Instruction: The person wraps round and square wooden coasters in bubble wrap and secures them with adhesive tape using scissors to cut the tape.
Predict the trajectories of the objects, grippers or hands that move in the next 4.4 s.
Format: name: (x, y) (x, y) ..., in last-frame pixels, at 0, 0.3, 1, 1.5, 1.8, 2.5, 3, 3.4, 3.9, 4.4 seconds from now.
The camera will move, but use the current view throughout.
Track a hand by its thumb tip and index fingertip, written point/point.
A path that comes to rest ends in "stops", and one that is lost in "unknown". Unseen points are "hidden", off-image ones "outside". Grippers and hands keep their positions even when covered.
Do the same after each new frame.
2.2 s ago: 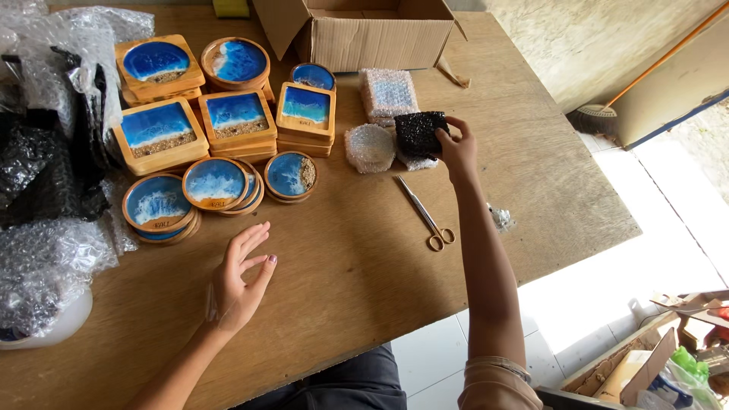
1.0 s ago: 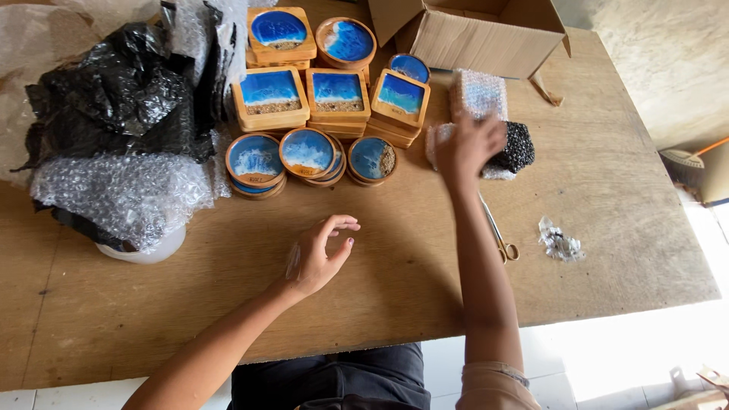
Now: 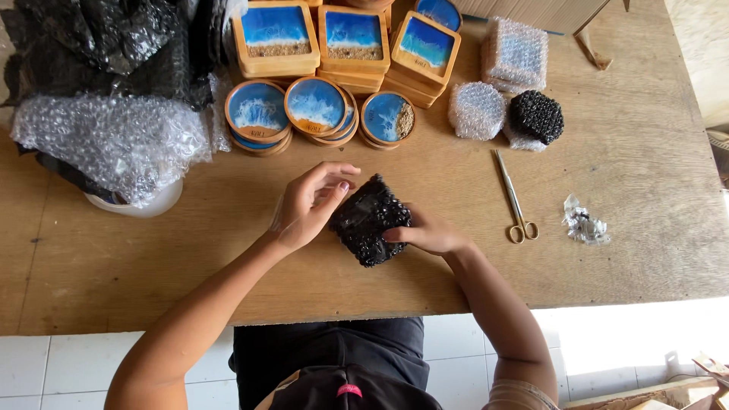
black bubble-wrapped coaster: (370, 221) (376, 224) (382, 231) (375, 232) (382, 221) (379, 238) stops
left hand: (346, 183)/(355, 168) (353, 191)/(361, 180) (359, 216)/(359, 211) (362, 223)/(355, 205) (353, 218)/(343, 220) (367, 244)/(363, 215) (365, 246)/(359, 222) (372, 236)/(360, 221) (367, 252)/(359, 219) (367, 249)/(358, 217)
right hand: (379, 238)/(369, 224) (392, 216)/(384, 182) (386, 207)/(370, 191) (373, 207)/(365, 193) (314, 242)/(316, 230) (379, 233)/(383, 228) (368, 245)/(382, 234) (367, 246)/(383, 232) (375, 226)/(382, 228) (377, 219)/(395, 217)

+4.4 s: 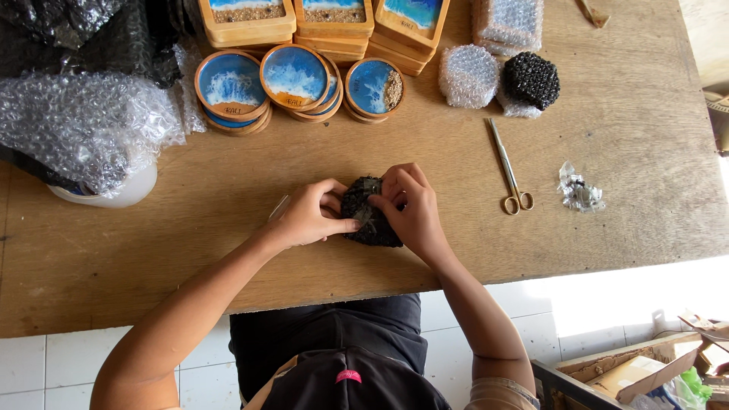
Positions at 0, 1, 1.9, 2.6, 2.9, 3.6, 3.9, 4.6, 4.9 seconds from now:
black bubble-wrapped coaster: (371, 211) (384, 205) (379, 219) (378, 223) (377, 238) (365, 252) (366, 237) (358, 209) (357, 210)
left hand: (361, 228)/(350, 196) (359, 235)/(362, 192) (376, 219)/(380, 188) (380, 249)/(395, 212) (381, 225)/(386, 205) (379, 225)/(378, 217) (391, 274)/(380, 228) (356, 242)/(367, 229) (356, 241)/(368, 226)
right hand: (369, 197)/(388, 193) (312, 235)/(302, 217) (418, 234)/(451, 191) (398, 229)/(423, 197) (406, 231)/(432, 200) (389, 236)/(408, 207) (388, 236)/(421, 200) (379, 217)/(414, 182) (405, 209)/(398, 207)

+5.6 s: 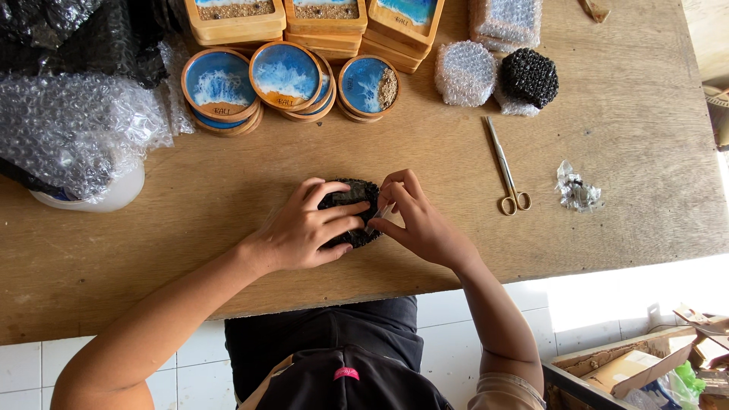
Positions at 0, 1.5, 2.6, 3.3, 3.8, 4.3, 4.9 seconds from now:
black bubble-wrapped coaster: (350, 212) (350, 213) (350, 215) (349, 230) (351, 228) (342, 225) (349, 211)
left hand: (353, 245)/(360, 225) (351, 246)/(369, 216) (349, 246)/(367, 235) (368, 210)/(372, 205) (370, 228)/(364, 202) (371, 228)/(365, 184) (375, 241)/(370, 185)
right hand: (372, 224)/(384, 208) (382, 213)/(387, 196) (382, 208)/(384, 193) (379, 210)/(384, 198) (377, 212)/(385, 193) (377, 206)/(373, 211) (401, 198)/(400, 180)

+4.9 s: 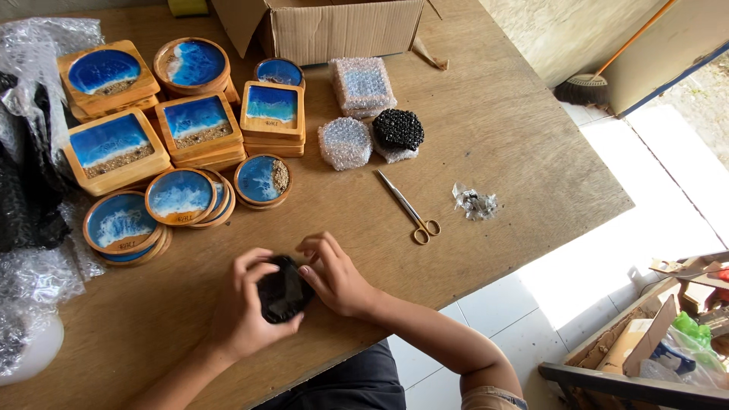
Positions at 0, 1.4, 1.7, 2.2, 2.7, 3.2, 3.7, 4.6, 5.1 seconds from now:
black bubble-wrapped coaster: (282, 289) (347, 128) stops
black bubble-wrapped coaster: (398, 129) (441, 104) (431, 110) (419, 114) (410, 127) (343, 214) (330, 244) (323, 244) (323, 244)
roll of clear tape: (25, 351) (25, 351) (25, 351) (25, 351) (25, 351) (25, 351) (11, 358) (153, 339) (153, 339)
left hand: (300, 313)/(272, 266) (288, 288)/(282, 266) (288, 287)/(284, 266) (290, 286)/(283, 265) (291, 287)/(294, 265) (220, 279)/(219, 271) (24, 374)/(12, 376) (326, 384)/(344, 351) (358, 357)/(357, 345)
right hand: (301, 268)/(298, 252) (448, 123)/(456, 110) (454, 117)/(435, 107) (418, 122)/(425, 119) (427, 114)/(419, 126) (338, 196)/(342, 178) (322, 223)/(320, 209) (271, 407)/(270, 400) (323, 397)/(311, 347)

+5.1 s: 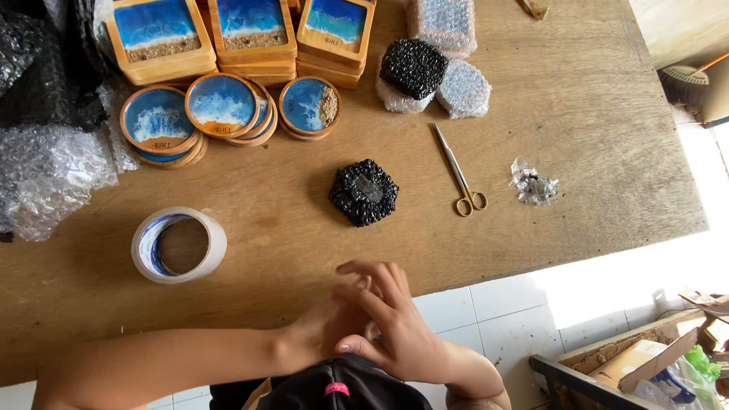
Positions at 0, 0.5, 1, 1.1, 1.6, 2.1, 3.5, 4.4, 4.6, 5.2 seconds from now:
black bubble-wrapped coaster: (363, 192) (363, 192) (363, 192) (367, 194) (357, 224) (351, 226) (352, 225) (387, 191) (475, 74) (463, 78)
left hand: (372, 314)/(373, 301) (389, 333)/(383, 319) (390, 244)/(384, 212) (382, 232)/(357, 167) (359, 255)/(359, 205) (357, 249)/(355, 216) (356, 253)/(349, 214) (360, 251)/(352, 229) (355, 243)/(359, 224) (352, 247)/(353, 230)
right hand: (342, 352)/(335, 297) (357, 335)/(358, 323) (469, 268)/(479, 263) (428, 217)/(432, 195) (365, 217)/(373, 211) (349, 235)/(360, 217) (356, 210)/(363, 204) (383, 197)/(407, 155) (478, 84)/(499, 64) (461, 98)/(461, 87)

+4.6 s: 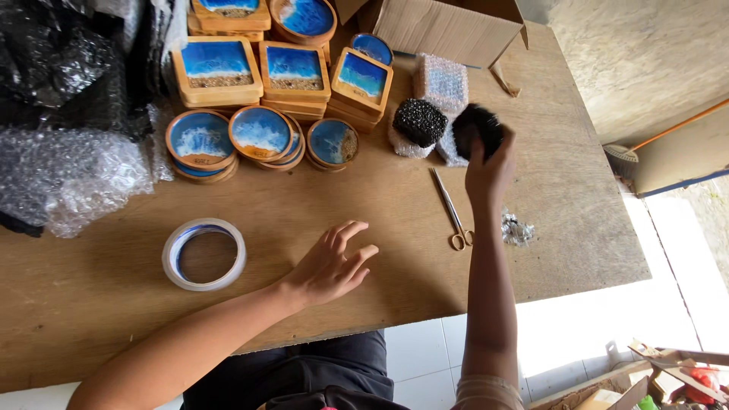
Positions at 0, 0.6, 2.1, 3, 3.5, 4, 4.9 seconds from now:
black bubble-wrapped coaster: (477, 133) (462, 135) (456, 140) stops
clear bubble wrap sheet: (74, 175) (74, 175) (109, 120) (148, 86) (162, 92) (171, 71) (309, 116)
black bubble wrap sheet: (66, 75) (66, 75) (66, 75) (101, 72) (107, 80) (97, 102) (81, 77)
left hand: (365, 267)/(374, 249) (367, 269)/(373, 252) (17, 131)/(34, 121) (80, 123)/(33, 65) (85, 125)/(78, 99) (36, 160)/(18, 157) (145, 132)/(145, 96)
right hand: (478, 141)/(496, 128) (459, 151)/(460, 142) (303, 169)/(296, 147) (143, 71)/(138, 72) (180, 91)/(158, 58) (201, 26)/(204, 31) (369, 79)/(356, 88)

